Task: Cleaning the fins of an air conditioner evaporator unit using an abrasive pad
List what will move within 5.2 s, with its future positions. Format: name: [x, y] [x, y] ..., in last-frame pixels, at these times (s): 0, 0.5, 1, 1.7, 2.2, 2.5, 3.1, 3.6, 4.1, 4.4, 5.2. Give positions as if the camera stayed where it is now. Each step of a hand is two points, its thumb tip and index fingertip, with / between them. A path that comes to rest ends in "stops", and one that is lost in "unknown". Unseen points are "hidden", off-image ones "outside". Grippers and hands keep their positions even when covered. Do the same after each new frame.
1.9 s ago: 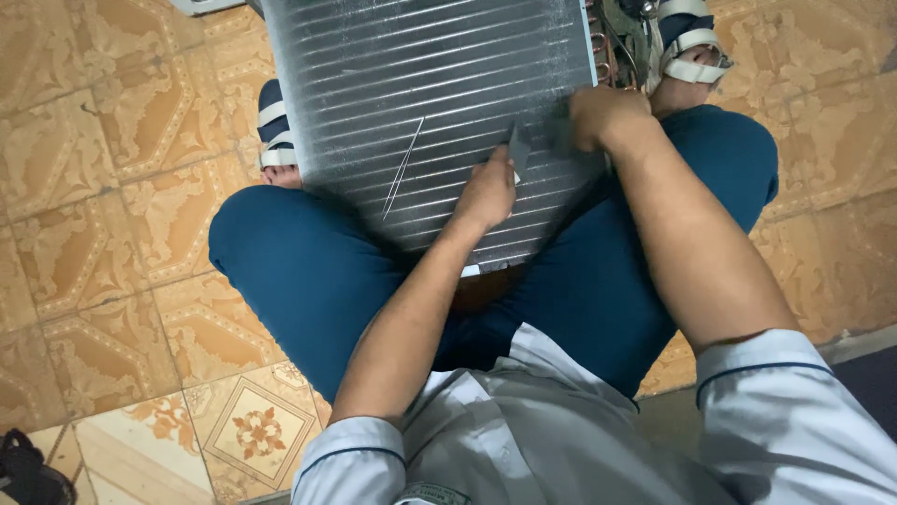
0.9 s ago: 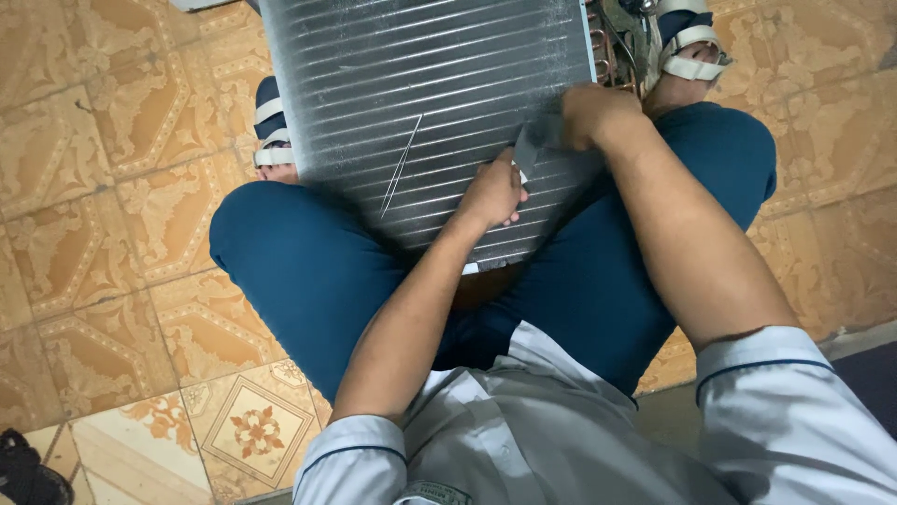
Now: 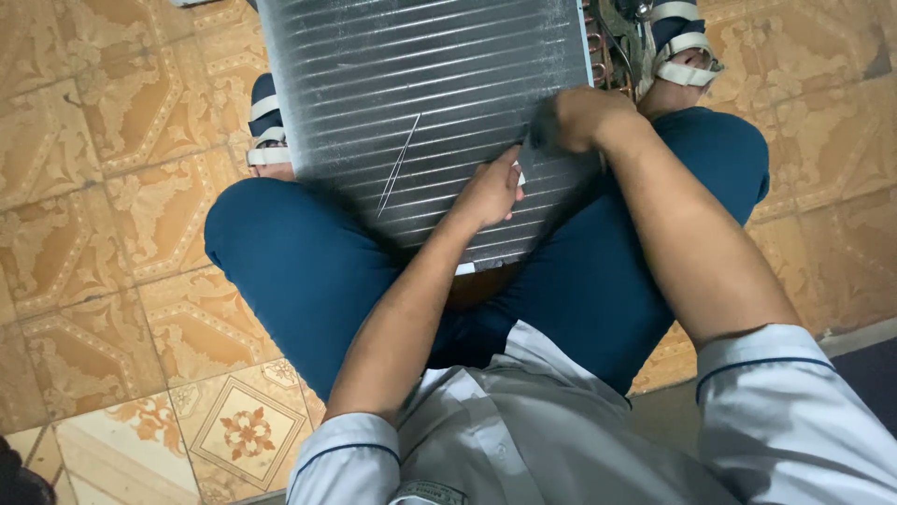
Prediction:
left hand: [515, 166]/[520, 148] [507, 156]/[512, 141] [512, 160]/[510, 143] [511, 161]/[516, 152] [510, 162]/[512, 142] [508, 163]/[507, 149] [502, 162]/[502, 149] [507, 166]/[504, 154] [509, 166]/[506, 154] [511, 168]/[510, 157] [506, 164]/[511, 150]

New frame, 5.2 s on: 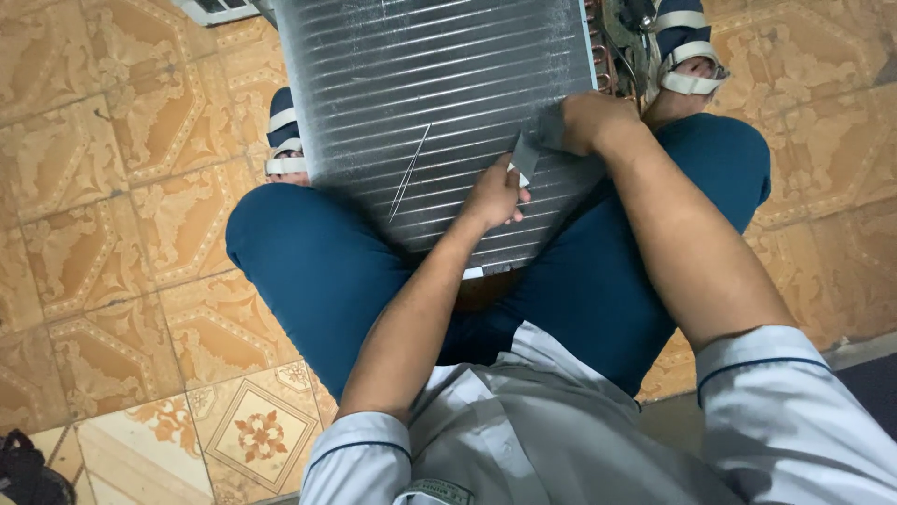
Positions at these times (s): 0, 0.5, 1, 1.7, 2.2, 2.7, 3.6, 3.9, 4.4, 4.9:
flat metal blade with white end: [526, 156] [524, 154] [523, 151] [525, 153] [512, 134] stops
left hand: [512, 171]/[518, 158] [513, 176]/[517, 149] [515, 171]/[512, 147] [514, 173]/[513, 147] [499, 159]/[499, 131] stops
right hand: [582, 135]/[584, 131] [580, 140]/[581, 135] [579, 138]/[581, 132] [565, 137]/[564, 124] [562, 121]/[559, 101] [584, 133]/[584, 125] [560, 157]/[569, 130] [561, 153]/[568, 123] stops

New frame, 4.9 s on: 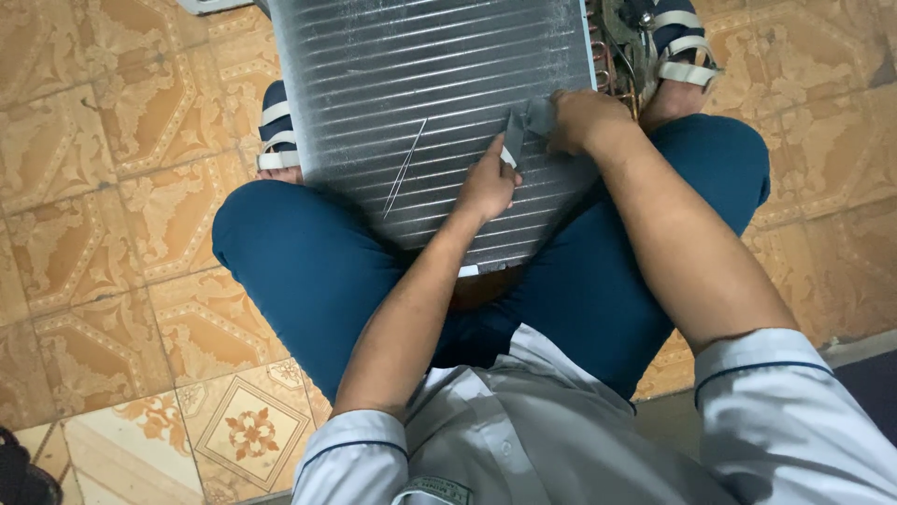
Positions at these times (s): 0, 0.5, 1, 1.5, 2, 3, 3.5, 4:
left hand: [506, 165]/[499, 135] [510, 164]/[504, 131] [506, 172]/[509, 143] [509, 174]/[509, 145] [505, 158]/[509, 125] [506, 152]/[503, 124] [494, 156]/[494, 146] [505, 159]/[506, 159]
right hand: [563, 151]/[566, 117] [560, 150]/[560, 109] [560, 136]/[553, 114] [550, 142]/[549, 110] [567, 132]/[556, 102] [597, 143]/[591, 132] [585, 138]/[584, 131] [570, 142]/[575, 133]

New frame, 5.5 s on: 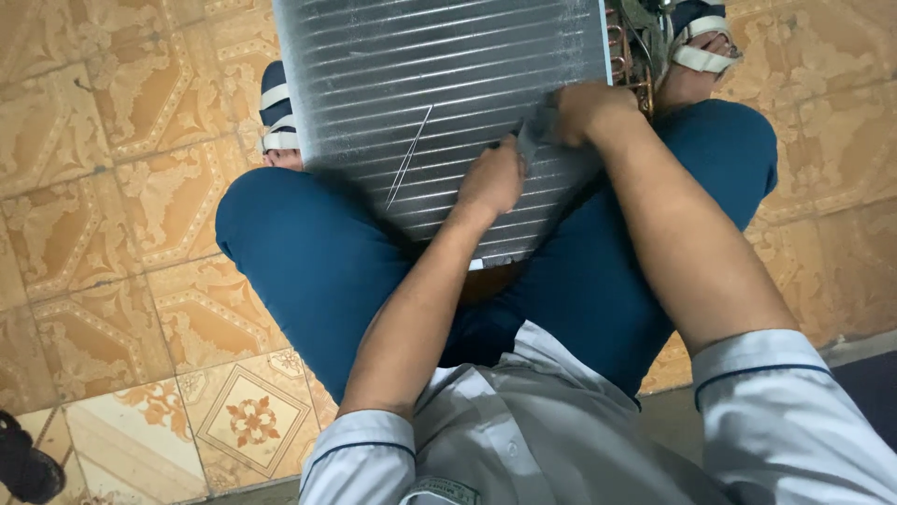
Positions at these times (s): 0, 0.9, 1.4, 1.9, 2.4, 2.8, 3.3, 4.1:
flat metal blade with white end: [527, 143] [525, 145] [529, 138] [504, 131] [509, 132] [511, 157] [511, 157] [521, 157]
gray abrasive pad: [544, 119] [542, 123] [542, 118] [551, 110] [555, 80] [549, 130] [546, 149] [544, 144]
left hand: [516, 162]/[514, 157] [514, 164]/[513, 160] [525, 159]/[525, 153] [502, 145]/[503, 145] [501, 150]/[501, 137] [504, 178]/[504, 175] [500, 178]/[499, 167] [510, 175]/[505, 163]
right hand: [583, 137]/[568, 118] [579, 141]/[562, 122] [561, 131]/[563, 123] [579, 125]/[576, 108] [575, 113]/[577, 78] [576, 149]/[576, 136] [554, 162]/[570, 150] [558, 149]/[573, 146]

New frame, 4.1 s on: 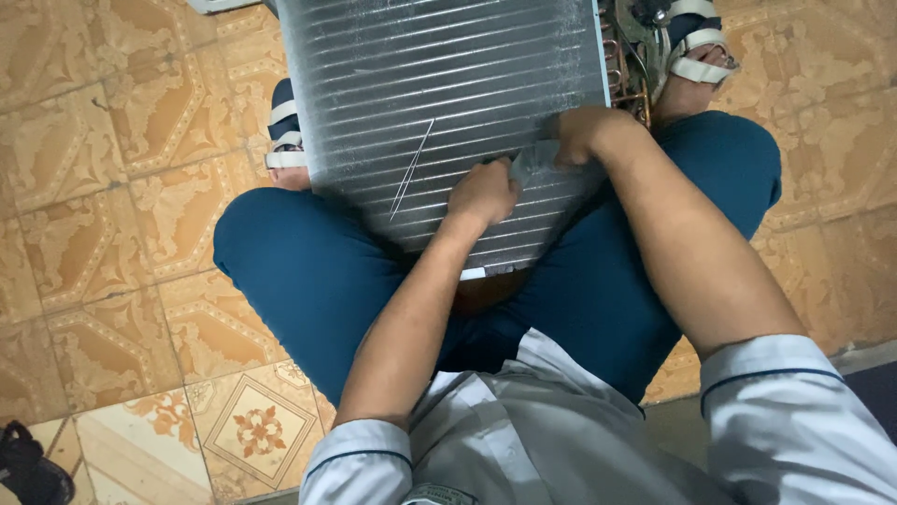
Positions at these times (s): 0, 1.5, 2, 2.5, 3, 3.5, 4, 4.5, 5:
right hand: [559, 158]/[574, 154] [557, 166]/[568, 167] [552, 148]/[558, 145] [551, 165]/[564, 156] [563, 160]/[576, 163] stops

